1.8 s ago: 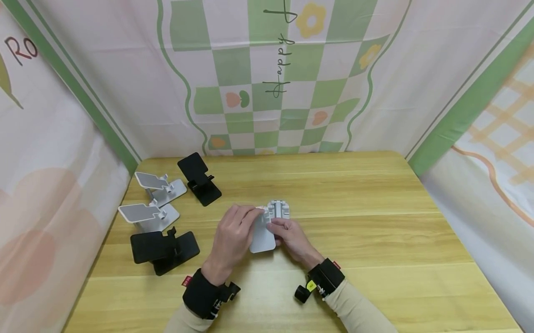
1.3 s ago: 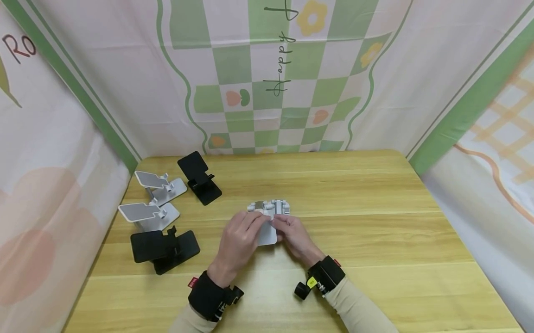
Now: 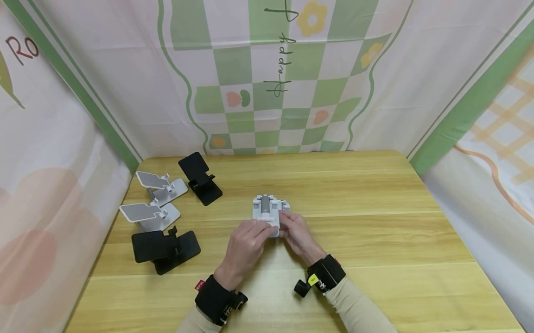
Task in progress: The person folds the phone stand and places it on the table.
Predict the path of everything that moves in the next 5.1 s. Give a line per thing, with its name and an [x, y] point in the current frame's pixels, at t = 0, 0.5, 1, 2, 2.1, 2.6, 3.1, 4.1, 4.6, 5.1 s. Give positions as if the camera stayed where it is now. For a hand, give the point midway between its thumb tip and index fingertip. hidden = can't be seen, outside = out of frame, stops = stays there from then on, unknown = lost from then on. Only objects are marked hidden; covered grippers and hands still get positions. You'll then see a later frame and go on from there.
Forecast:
white phone stand: [265, 216] [266, 215] [270, 213] [269, 217] [268, 217] [266, 218] [265, 218] [266, 220] [267, 222] [275, 220]
left hand: [280, 231] [281, 233] [283, 232] [259, 207] [260, 207] [265, 212] [265, 212] [266, 214] stops

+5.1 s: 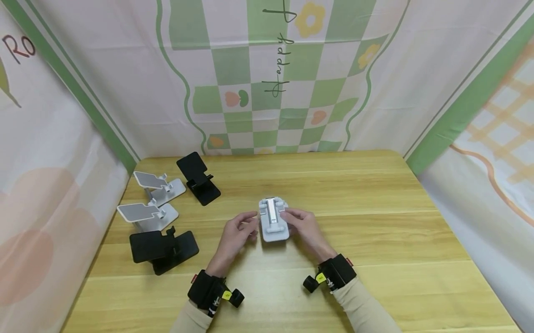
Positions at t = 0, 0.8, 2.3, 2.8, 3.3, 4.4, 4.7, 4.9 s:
white phone stand: [274, 220] [303, 217] stops
black phone stand: [164, 250] [164, 250] [164, 250] [164, 250] [166, 249] [173, 245] [187, 233] [198, 223]
left hand: [266, 217] [246, 219] [183, 230] [156, 227] [138, 237] [155, 230] [171, 218] [186, 205]
right hand: [290, 214] [320, 210] [321, 216] [321, 217] [321, 218] [324, 214] [326, 206] [321, 201]

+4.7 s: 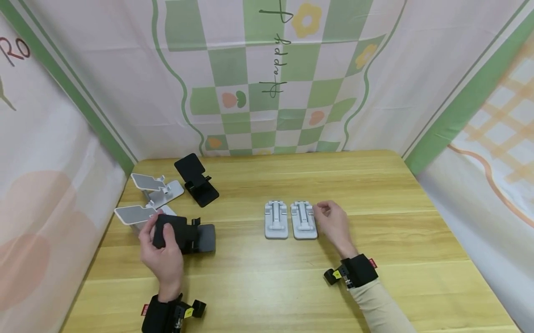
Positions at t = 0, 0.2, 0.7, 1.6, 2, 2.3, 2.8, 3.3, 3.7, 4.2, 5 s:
black phone stand: [184, 235] [196, 224] [223, 196] [255, 204] [256, 208] [259, 205] [260, 201] [259, 201] [257, 202] stops
left hand: [169, 220] [184, 207] [221, 173] [270, 176] [273, 180] [271, 181] [272, 188] [271, 190] [268, 191] [265, 190] [265, 188]
right hand: [325, 206] [319, 201] [294, 203] [273, 209] [275, 214] [276, 211] [278, 208] [278, 210] [276, 210] stops

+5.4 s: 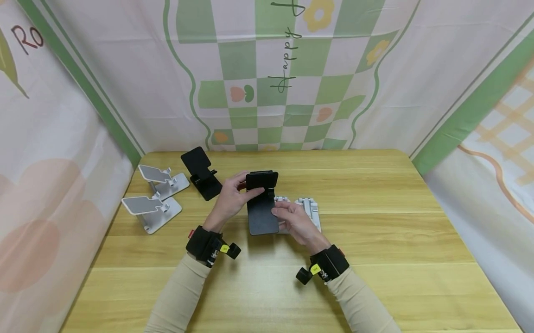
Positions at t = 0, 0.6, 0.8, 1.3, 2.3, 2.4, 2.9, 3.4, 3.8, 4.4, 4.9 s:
left hand: [272, 184] [272, 178] [274, 177] [274, 180] [276, 198] [276, 199] [278, 206] [279, 210] [279, 212] [275, 208] [256, 195]
right hand: [281, 210] [280, 210] [280, 209] [281, 210] [283, 205] stops

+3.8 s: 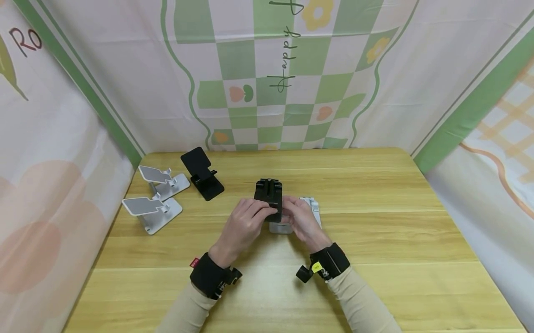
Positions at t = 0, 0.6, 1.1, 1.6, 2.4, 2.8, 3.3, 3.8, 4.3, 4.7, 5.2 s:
black phone stand: [269, 199] [268, 200] [268, 203] [268, 203] [269, 204] [269, 204] [269, 206] [274, 206] [303, 208] [319, 208] [335, 212]
left hand: [279, 212] [275, 209] [256, 195] [262, 195] [267, 199] [267, 201] [267, 202] [265, 203] [243, 201] [235, 201] [216, 198]
right hand: [286, 200] [285, 202] [286, 202] [286, 203] [288, 201] [288, 203] [287, 204] [293, 202] [321, 204] [338, 204] [353, 207]

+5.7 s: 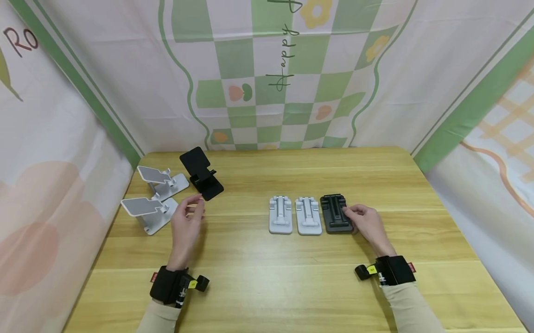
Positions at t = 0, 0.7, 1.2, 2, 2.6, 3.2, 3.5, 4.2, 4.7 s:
white phone stand with gray pad: [152, 213] [152, 213] [152, 213] [152, 210] [153, 211] [149, 209] [163, 206] [221, 203] [250, 215]
left hand: [209, 199] [174, 199] [141, 196] [145, 202] [144, 205] [135, 208] [152, 203] [215, 196] [250, 204]
right hand: [354, 210] [357, 213] [359, 212] [359, 211] [360, 211] [369, 196] [356, 191] [308, 195] [283, 207]

